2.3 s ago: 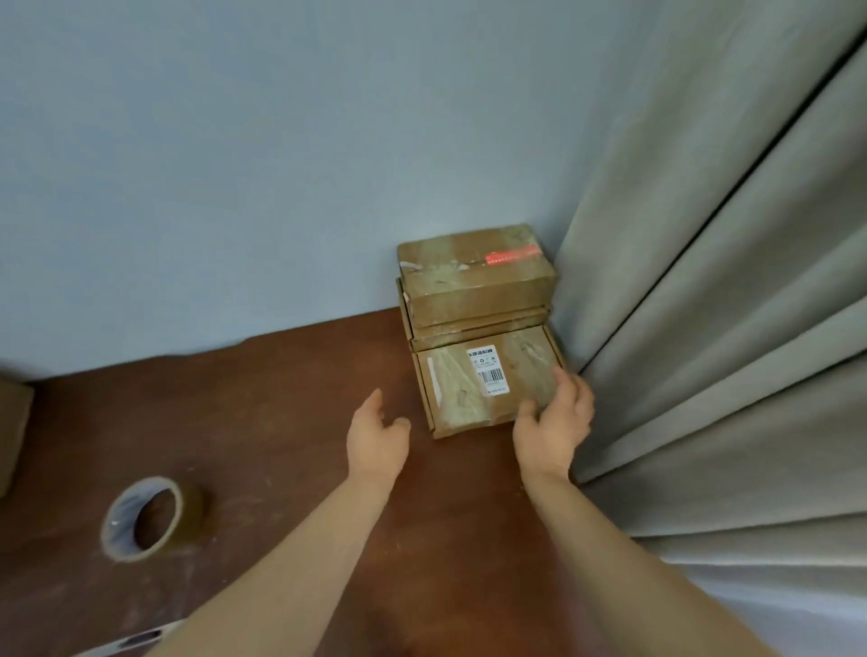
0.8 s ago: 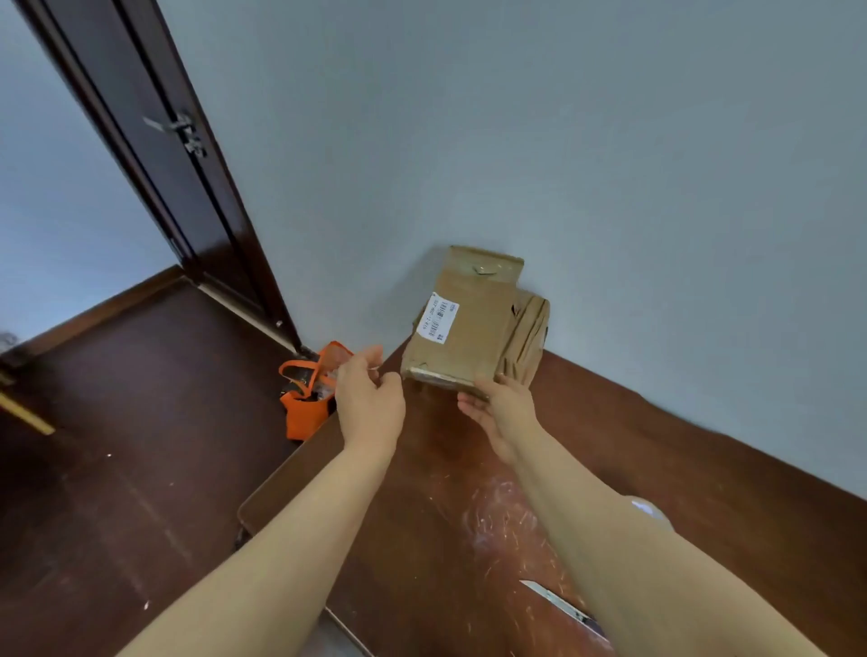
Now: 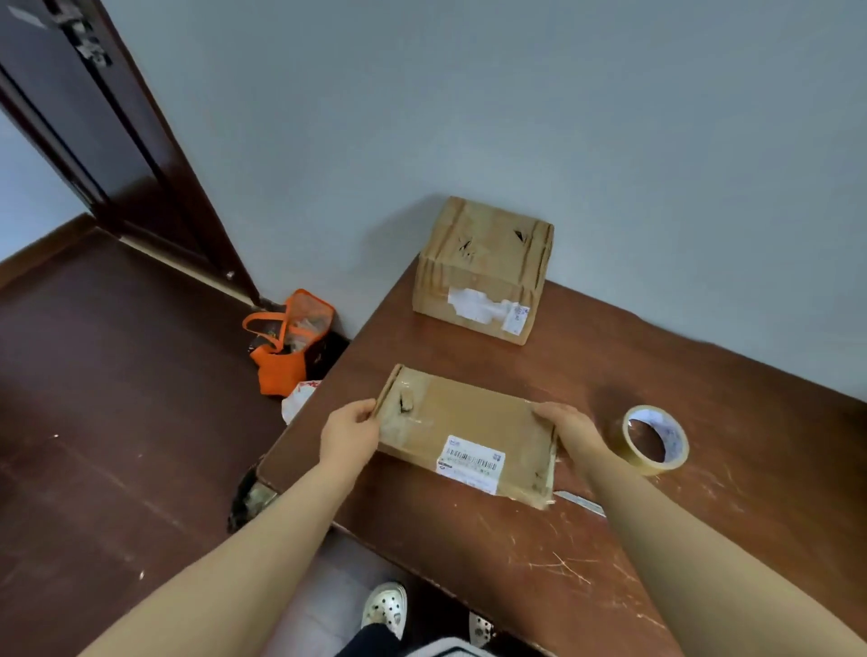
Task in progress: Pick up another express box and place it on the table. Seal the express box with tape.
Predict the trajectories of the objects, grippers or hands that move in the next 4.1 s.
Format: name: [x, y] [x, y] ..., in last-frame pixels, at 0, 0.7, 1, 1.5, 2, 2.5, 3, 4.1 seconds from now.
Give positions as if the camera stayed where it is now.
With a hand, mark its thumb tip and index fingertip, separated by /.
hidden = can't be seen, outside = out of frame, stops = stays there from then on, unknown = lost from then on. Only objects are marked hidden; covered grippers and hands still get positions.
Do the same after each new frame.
flat cardboard box with white label: [467, 433] [455, 419] [458, 420] [458, 420] [456, 421] [459, 422] [457, 421] [491, 434]
left hand: [373, 422]/[374, 403] [408, 456]/[413, 394] [414, 466]/[412, 398] [397, 462]/[395, 424] [394, 471]/[395, 394] [389, 479]/[400, 417] [398, 474]/[408, 398] [447, 483]/[441, 396]
right hand: [532, 410]/[533, 410] [436, 441]/[439, 408] [422, 453]/[430, 422] [427, 457]/[431, 432] [436, 476]/[431, 419] [440, 476]/[432, 418] [438, 477]/[432, 416] [655, 456]/[641, 442]

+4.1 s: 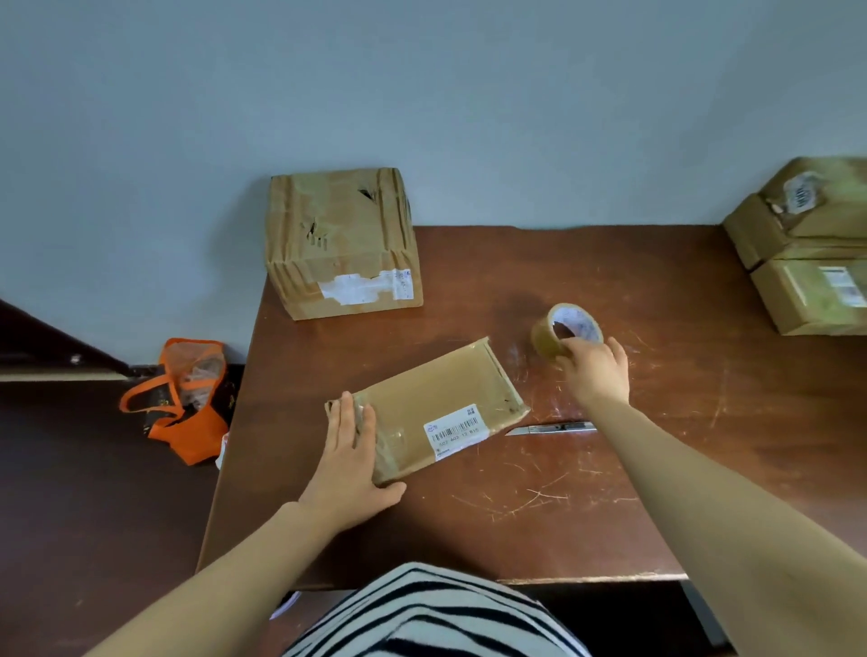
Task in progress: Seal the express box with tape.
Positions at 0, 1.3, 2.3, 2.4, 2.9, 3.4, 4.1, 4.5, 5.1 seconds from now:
flat cardboard box with white label: [427, 410] [445, 399] stops
roll of packing tape: [568, 333] [478, 369] [403, 511] [401, 514] [403, 513] [421, 515] [678, 551] [770, 568] [678, 533]
left hand: [406, 479]/[361, 398] [464, 307]/[469, 311] [374, 368]/[375, 368] [374, 371]/[374, 372] [374, 373]/[375, 374] [382, 358]/[384, 361] [499, 393]/[500, 413] [519, 451]/[524, 458] [475, 459]/[476, 463]
right hand: [578, 354]/[562, 346] [484, 373]/[483, 390] [408, 468]/[409, 505] [405, 467]/[405, 505] [406, 465]/[402, 499] [422, 466]/[433, 501] [631, 491]/[687, 535] [693, 507]/[742, 529] [556, 543]/[576, 492]

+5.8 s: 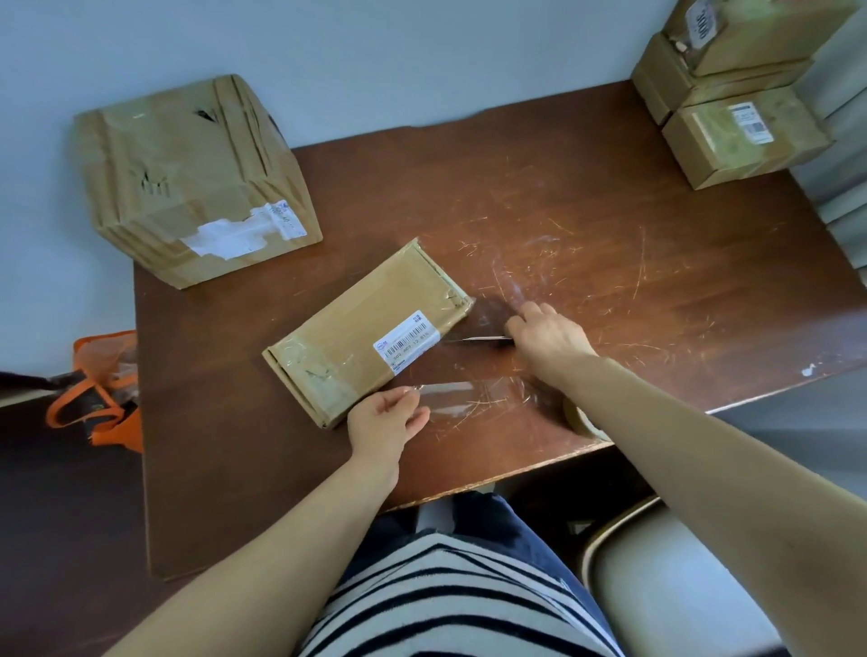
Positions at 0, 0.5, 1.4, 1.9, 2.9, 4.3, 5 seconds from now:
silver utility knife: [499, 339] [519, 428] [523, 288] [521, 298] stops
strip of clear tape: hidden hidden [410, 407] [344, 406] [312, 359] [309, 356] hidden
left hand: [418, 395]/[416, 394] [418, 393]/[414, 391] [390, 389]/[392, 383] [316, 377]/[320, 363] [300, 335]/[288, 299] [340, 412]/[334, 361] [348, 423]/[300, 350]
right hand: [533, 338]/[518, 326] [514, 439]/[517, 451] [524, 309]/[531, 282] [355, 405]/[357, 395] [331, 377]/[317, 376] [392, 427]/[360, 368] [392, 424]/[361, 368]

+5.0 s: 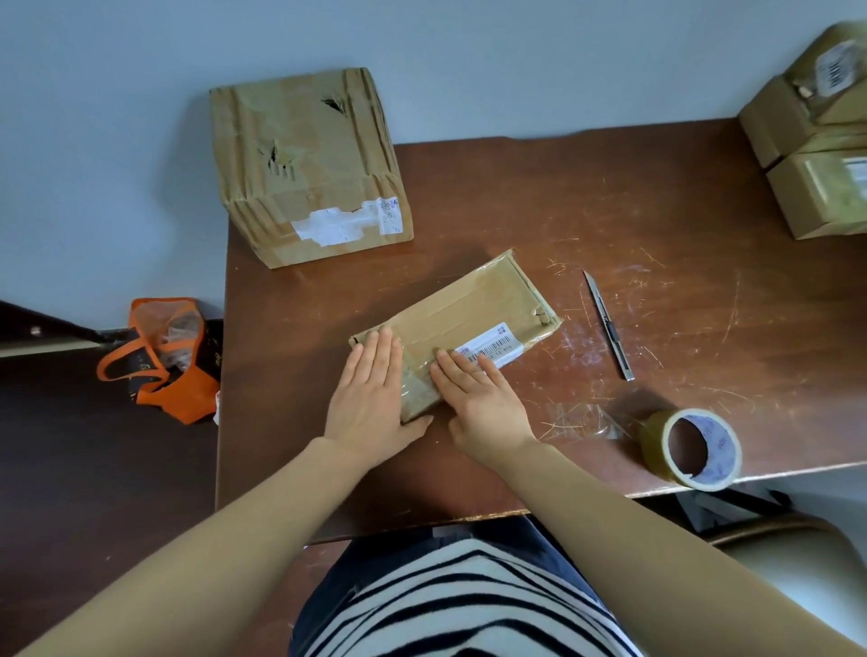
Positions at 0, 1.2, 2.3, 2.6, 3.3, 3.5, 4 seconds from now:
roll of packing tape: [692, 448] [696, 448] [694, 491] [614, 481] [434, 430] [451, 419] [466, 460]
left hand: [420, 426]/[382, 346] [483, 445]/[503, 411] [571, 403]/[577, 412] [458, 367]/[506, 366] [396, 295]/[382, 280] [381, 297]/[364, 281] [379, 314]/[359, 301]
right hand: [464, 434]/[440, 373] [621, 408]/[660, 377] [640, 414]/[654, 455] [554, 416]/[560, 433] [418, 417]/[453, 329] [437, 401]/[433, 366] [417, 409]/[418, 411]

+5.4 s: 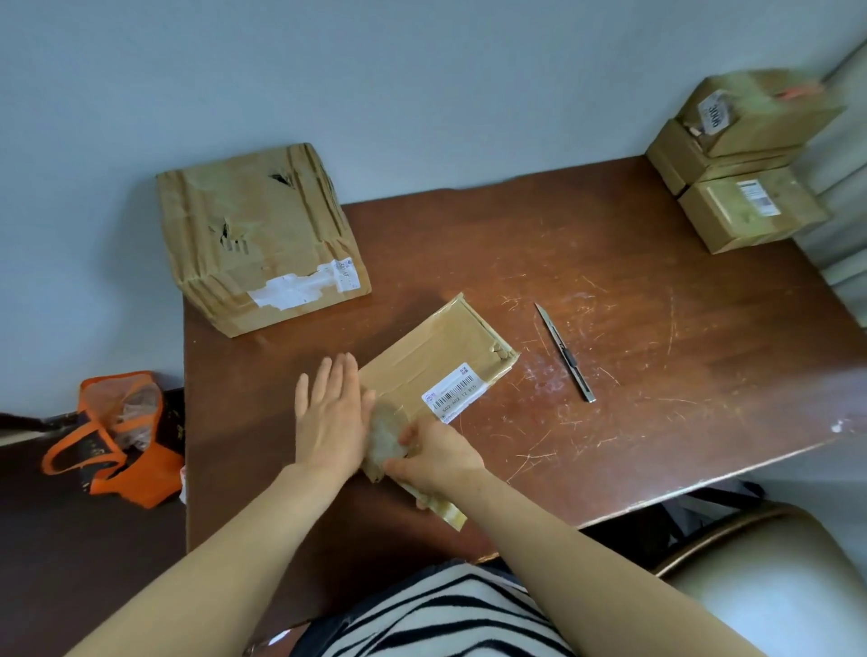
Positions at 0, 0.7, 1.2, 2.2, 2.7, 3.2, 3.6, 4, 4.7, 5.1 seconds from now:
flat cardboard box with white label: [423, 379] [411, 382] [409, 384] [418, 363] [377, 364] [387, 359] [379, 361] [402, 384] stops
roll of packing tape: [436, 499] [435, 494] [431, 498] [415, 458] [417, 471] [399, 469] [394, 461] [377, 444] [460, 494] [474, 503]
left hand: [364, 386]/[347, 354] [397, 496]/[374, 397] [398, 501]/[379, 413] [392, 455]/[377, 397] [349, 444]/[340, 399] [384, 416]/[361, 356] [339, 428]/[325, 359] [313, 427]/[291, 393] [411, 469]/[292, 410] [409, 483]/[320, 395]
right hand: [387, 463]/[397, 446] [420, 438]/[419, 424] [417, 442]/[412, 431] [382, 409]/[380, 380] [392, 442]/[386, 448] [376, 429]/[366, 424] [361, 437]/[380, 419] [354, 440]/[356, 392] [427, 465]/[401, 454] [426, 472]/[427, 487]

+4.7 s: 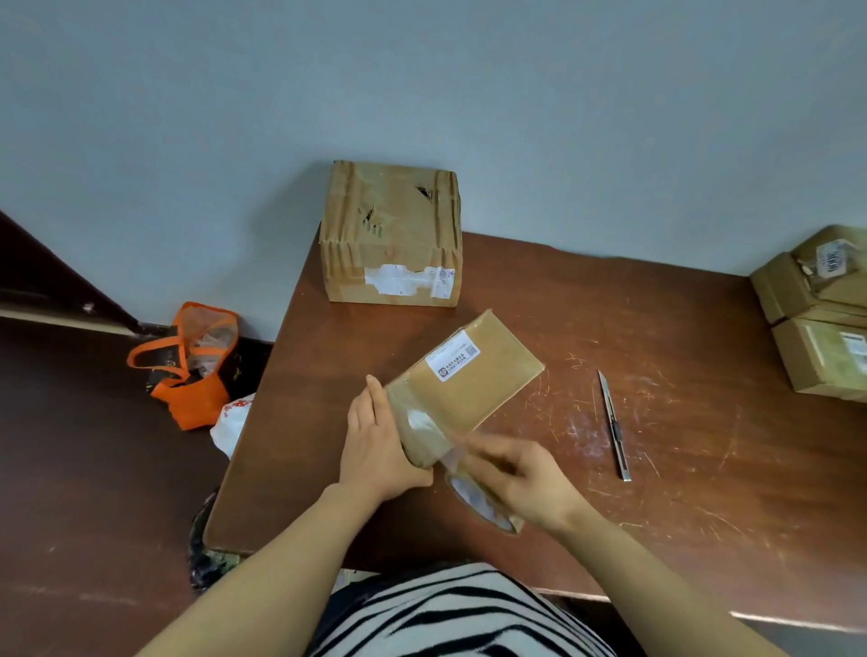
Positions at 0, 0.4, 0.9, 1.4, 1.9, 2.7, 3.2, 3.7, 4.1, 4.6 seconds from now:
flat cardboard box with white label: [458, 386] [460, 390] [461, 386] [470, 397] [476, 373] [465, 377] [464, 374] [467, 380] [465, 376] [473, 382]
roll of packing tape: [485, 497] [486, 523] [490, 518] [498, 525] [459, 443] [429, 423] [419, 417] [474, 513] [472, 508] [463, 496]
left hand: [440, 467]/[363, 374] [434, 479]/[390, 372] [465, 430]/[454, 406] [445, 519]/[442, 427] [422, 424]/[416, 367] [389, 359]/[395, 371] [440, 464]/[377, 372] [434, 459]/[390, 358] [462, 399]/[418, 350] [459, 423]/[425, 364]
right hand: [465, 460]/[445, 442] [453, 475]/[448, 490] [457, 472]/[464, 489] [466, 490]/[452, 487] [442, 420]/[430, 401] [423, 422]/[425, 369] [409, 389]/[417, 358] [445, 461]/[420, 465] [443, 468]/[426, 462] [449, 469]/[453, 431]

